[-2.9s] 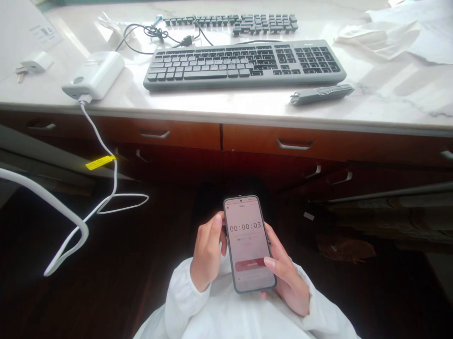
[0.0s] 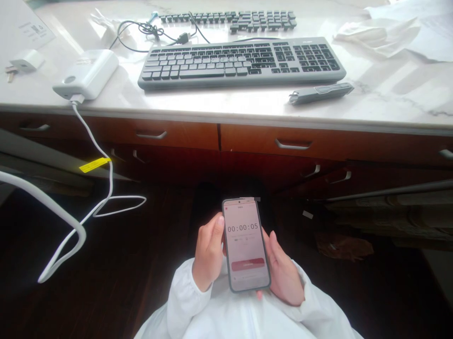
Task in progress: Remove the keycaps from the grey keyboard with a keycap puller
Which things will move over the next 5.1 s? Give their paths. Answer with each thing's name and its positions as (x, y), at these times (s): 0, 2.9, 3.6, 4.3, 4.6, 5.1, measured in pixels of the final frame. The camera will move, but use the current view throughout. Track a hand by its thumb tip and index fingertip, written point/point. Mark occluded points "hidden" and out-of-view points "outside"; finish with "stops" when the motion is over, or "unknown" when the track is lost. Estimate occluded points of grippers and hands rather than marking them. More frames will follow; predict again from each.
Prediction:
black smartphone: (246, 245) outside stops
grey keycap puller: (321, 93) (321, 93) outside outside outside outside
right hand: (267, 229)/(242, 219) (442, 92)/(437, 83) outside outside outside outside

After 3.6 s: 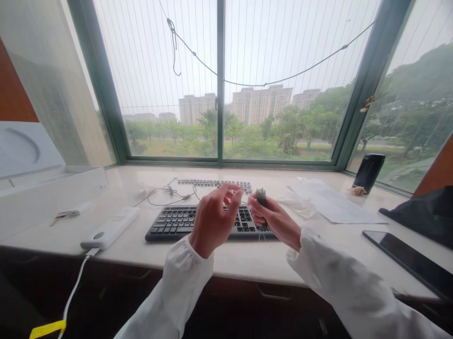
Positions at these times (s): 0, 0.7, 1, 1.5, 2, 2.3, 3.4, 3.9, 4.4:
grey keycap puller: (260, 204) (233, 184) (237, 190) (238, 189) (240, 189) (234, 192) hidden (231, 191) (237, 191)
left hand: (242, 196)/(241, 195) (215, 198)/(213, 200) (217, 220)/(215, 217) (223, 209)/(220, 211) (219, 215)/(217, 212) (218, 222)/(217, 218) stops
right hand: (251, 201)/(253, 209) (225, 177)/(228, 188) (225, 178)/(233, 194) (232, 177)/(232, 193) (226, 179)/(235, 194) (221, 185)/(228, 197) unknown

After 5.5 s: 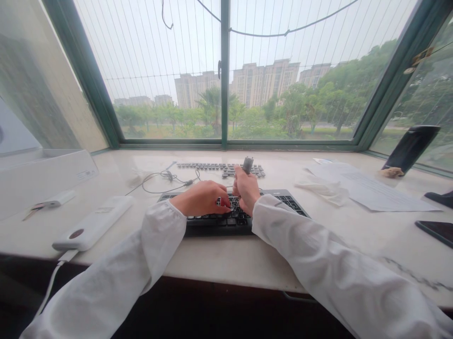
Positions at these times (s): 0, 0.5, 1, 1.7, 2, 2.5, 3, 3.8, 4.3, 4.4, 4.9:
grey keycap puller: (246, 172) (236, 178) (230, 193) (239, 188) (244, 183) (221, 223) (243, 180) (246, 179) (248, 179) (247, 179) (241, 183)
grey keycap: hidden hidden hidden hidden hidden hidden hidden hidden (210, 191) (211, 190) (220, 181)
left hand: (229, 210)/(228, 210) (227, 209)/(224, 207) (221, 203)/(215, 203) (227, 211)/(221, 208) (226, 213)/(225, 209) (219, 206)/(216, 208) (225, 199)/(223, 196) (214, 176)/(211, 177) (211, 193)/(213, 192) (212, 194)/(215, 193) (217, 185)/(221, 181)
right hand: (233, 166)/(240, 177) (224, 170)/(229, 189) (216, 187)/(221, 205) (223, 180)/(229, 200) (231, 171)/(234, 193) (206, 202)/(220, 220) (237, 177)/(241, 184) unknown

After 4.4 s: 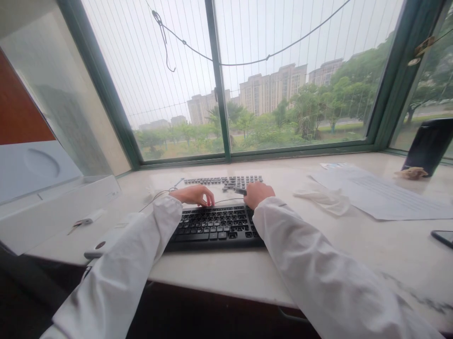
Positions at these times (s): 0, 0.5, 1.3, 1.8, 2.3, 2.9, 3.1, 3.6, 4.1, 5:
grey keycap: (209, 204) (215, 196) (219, 193) (216, 189) (210, 187) (220, 184) (221, 185) (221, 186) (220, 185) hidden
left hand: (209, 208)/(213, 207) (213, 199)/(216, 196) (217, 196)/(219, 192) (216, 192)/(215, 189) (212, 189)/(211, 186) (222, 186)/(220, 183) (223, 186)/(221, 183) (223, 187)/(221, 184) (223, 187)/(221, 184) (222, 180)/(220, 179)
right hand: (247, 196)/(249, 195) (234, 196)/(235, 195) (237, 198)/(229, 191) (238, 193)/(234, 188) (247, 192)/(250, 191) (248, 193)/(250, 193) (248, 193)/(249, 192) (246, 193)/(249, 192) (246, 194)/(248, 194) (243, 189)/(245, 193)

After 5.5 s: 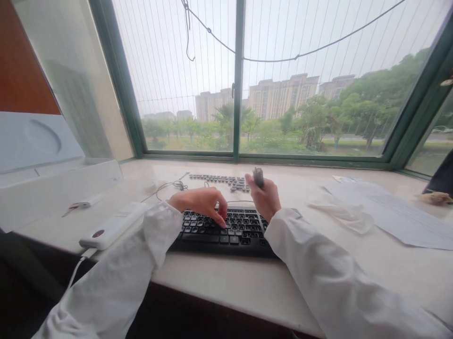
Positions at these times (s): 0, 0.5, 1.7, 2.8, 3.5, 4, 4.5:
grey keycap puller: (260, 184) (253, 184) (249, 192) (242, 188) (246, 190) (241, 190) (235, 195)
right hand: (246, 176)/(253, 192) (245, 174)/(248, 187) (236, 185)/(244, 203) (227, 184)/(239, 201) (233, 184)/(242, 202) (228, 186)/(237, 203) (222, 189)/(229, 209)

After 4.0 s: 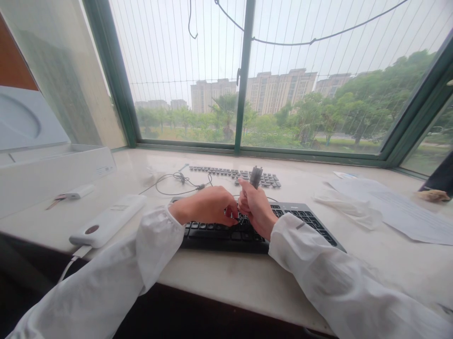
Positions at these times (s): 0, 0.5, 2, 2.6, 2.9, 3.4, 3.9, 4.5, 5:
grey keycap puller: (254, 184) (250, 189) (250, 201) (247, 195) (247, 195) (256, 194) (253, 198) (251, 196) (255, 194)
grey keycap: hidden hidden hidden (234, 196) (234, 196) (228, 196) (208, 187) (192, 203) (229, 171)
left hand: (235, 221)/(235, 221) (234, 222)/(236, 220) (236, 221)/(230, 217) (231, 199)/(235, 194) (230, 198)/(234, 192) (229, 199)/(226, 195) (215, 195)/(208, 202) (199, 201)/(193, 207) (233, 173)/(228, 174)
right hand: (240, 178)/(250, 197) (236, 181)/(242, 204) (234, 192)/(238, 212) (247, 198)/(240, 193) (248, 199)/(239, 192) (254, 199)/(262, 200) (254, 202)/(258, 203) (249, 200)/(255, 200) (255, 198)/(260, 198)

